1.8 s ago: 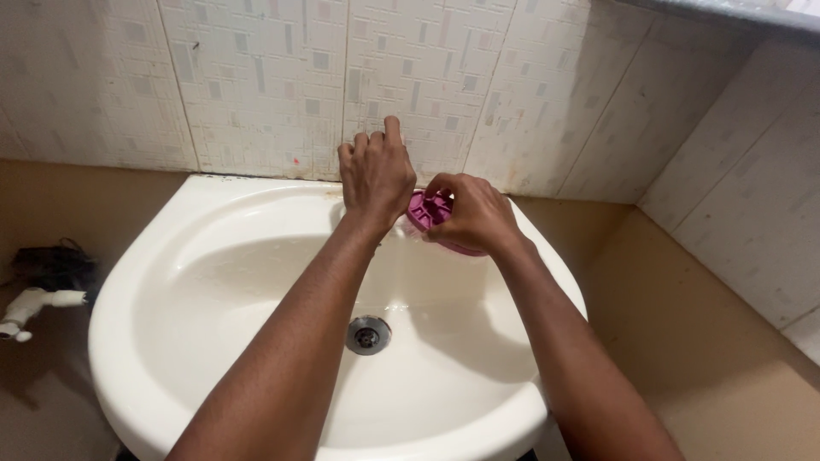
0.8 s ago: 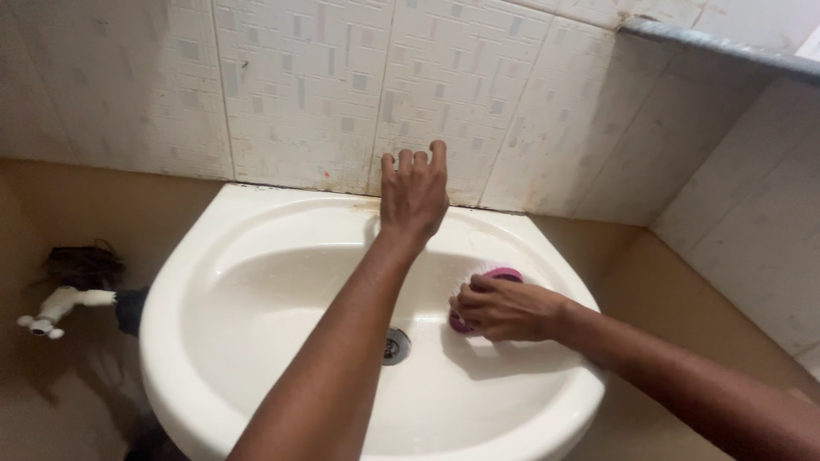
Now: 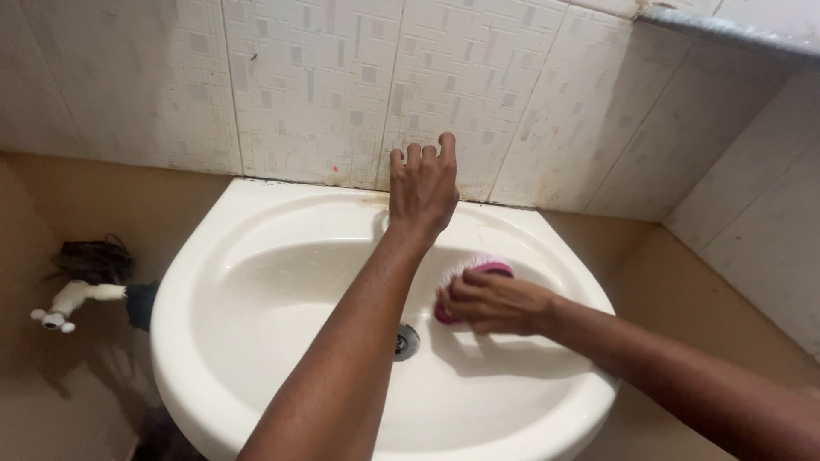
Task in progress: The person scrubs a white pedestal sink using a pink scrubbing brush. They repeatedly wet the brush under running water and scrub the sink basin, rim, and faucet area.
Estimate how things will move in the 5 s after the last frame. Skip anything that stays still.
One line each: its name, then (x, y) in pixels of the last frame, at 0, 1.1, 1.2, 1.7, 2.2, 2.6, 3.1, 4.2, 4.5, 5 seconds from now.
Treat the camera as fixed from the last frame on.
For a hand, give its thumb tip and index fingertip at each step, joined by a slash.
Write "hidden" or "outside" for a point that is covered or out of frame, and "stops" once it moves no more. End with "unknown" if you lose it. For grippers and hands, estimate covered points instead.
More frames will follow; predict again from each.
pink scrubbing brush: (471, 289) (493, 273) (531, 247) (508, 232) (483, 228) (469, 221) (472, 216) (529, 235) (532, 242) (518, 232)
white swivel faucet with knob: hidden hidden hidden hidden hidden hidden (435, 230) (441, 213) stops
left hand: (433, 171)/(441, 145) (428, 173)/(439, 142) (428, 172)/(438, 143) (429, 173)/(441, 148) (429, 181)/(434, 155) (438, 187)/(427, 161) (430, 183)/(423, 168) (424, 186)/(424, 171) (434, 186)/(413, 172) (438, 187)/(417, 187)
right hand: (491, 297)/(445, 298) (506, 301)/(481, 277) (525, 272)/(514, 244) (492, 239)/(497, 224) (470, 237)/(471, 217) (452, 230)/(457, 213) (460, 223)/(467, 209) (455, 235)/(456, 209) (466, 225)/(461, 199) (468, 223)/(462, 199)

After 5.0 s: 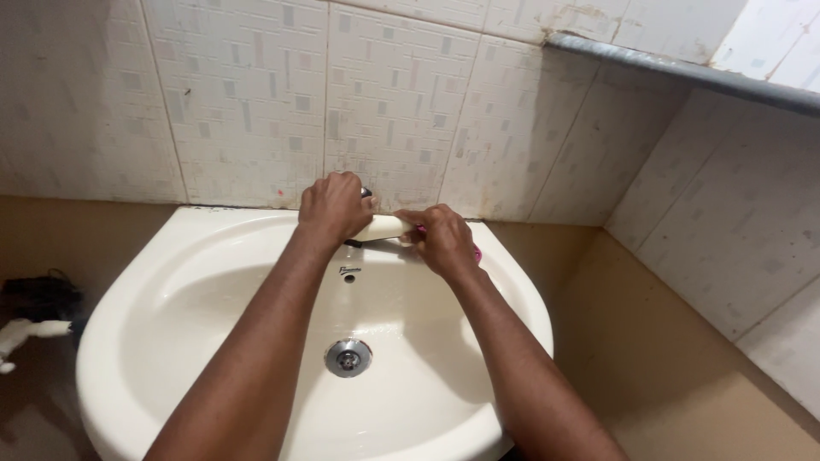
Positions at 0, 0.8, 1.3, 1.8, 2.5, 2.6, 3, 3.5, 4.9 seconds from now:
pink scrubbing brush: (451, 243) (445, 245) (427, 234) (443, 259) (404, 316) (413, 314) (412, 292) (467, 263) (443, 238)
white swivel faucet with knob: (378, 225) (379, 228) (376, 228) (388, 229) (391, 228) stops
left hand: (373, 205)/(353, 206) (373, 198)/(349, 191) (369, 207)/(341, 184) (386, 236)/(357, 187) stops
right hand: (404, 237)/(396, 215) (411, 240)/(395, 215) (403, 247)/(411, 206) (433, 285)/(428, 237) (421, 350)/(375, 332) (422, 329)/(385, 335) (425, 317)/(389, 294) (459, 269)/(456, 238) (435, 262)/(429, 232)

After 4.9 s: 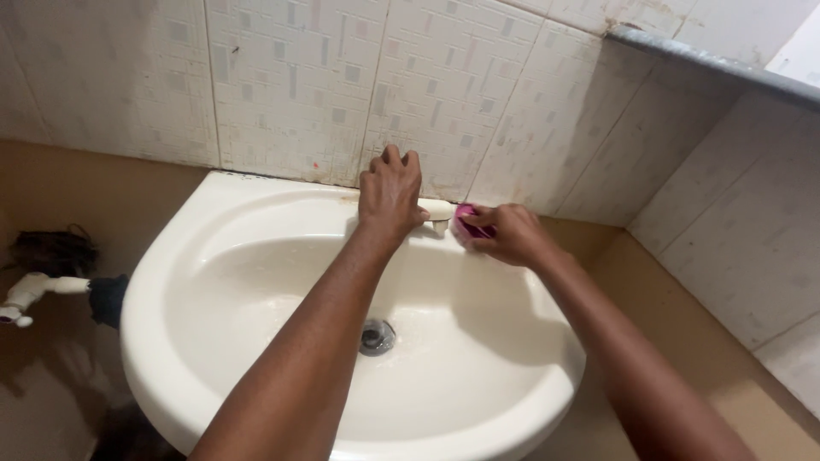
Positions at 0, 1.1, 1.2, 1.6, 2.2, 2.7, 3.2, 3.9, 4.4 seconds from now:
pink scrubbing brush: (477, 227) (509, 251) (512, 269) (447, 391) (429, 323) (387, 341) (390, 325) (387, 331) (385, 331)
white swivel faucet with knob: (432, 210) (431, 212) (431, 209) (436, 212) (424, 225) (399, 233) (401, 231) (401, 234) (399, 238)
left hand: (422, 216)/(401, 169) (417, 222)/(413, 177) (415, 212)/(423, 188) (418, 213)/(421, 205) (423, 222)/(421, 212) (408, 217)/(409, 214) (410, 185)/(393, 165) stops
right hand: (467, 250)/(461, 219) (493, 272)/(496, 240) (496, 289)/(506, 273) (442, 397)/(417, 379) (442, 350)/(413, 311) (387, 362)/(358, 322) (399, 342)/(369, 299) (374, 348)/(370, 302) (400, 278)/(400, 280)

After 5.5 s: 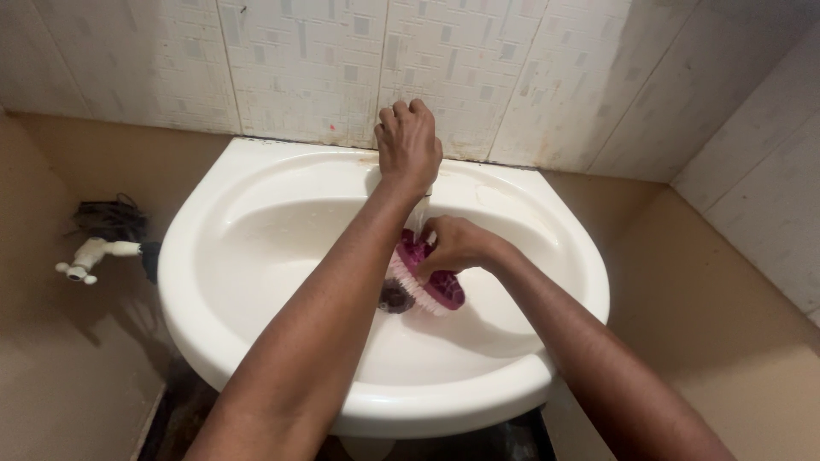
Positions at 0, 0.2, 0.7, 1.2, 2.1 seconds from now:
pink scrubbing brush: (425, 275) (425, 270) (422, 262) (428, 256) (345, 131)
white swivel faucet with knob: (422, 196) (421, 193) (413, 181) (421, 198) (394, 179)
left hand: (428, 141)/(414, 116) (430, 136)/(421, 112) (417, 119)/(427, 120) (418, 135)/(414, 98) outside/(184, 19)
right hand: (424, 279)/(427, 245) (421, 277)/(425, 242) (424, 269)/(422, 231) (426, 267)/(429, 226) (337, 138)/(330, 81)

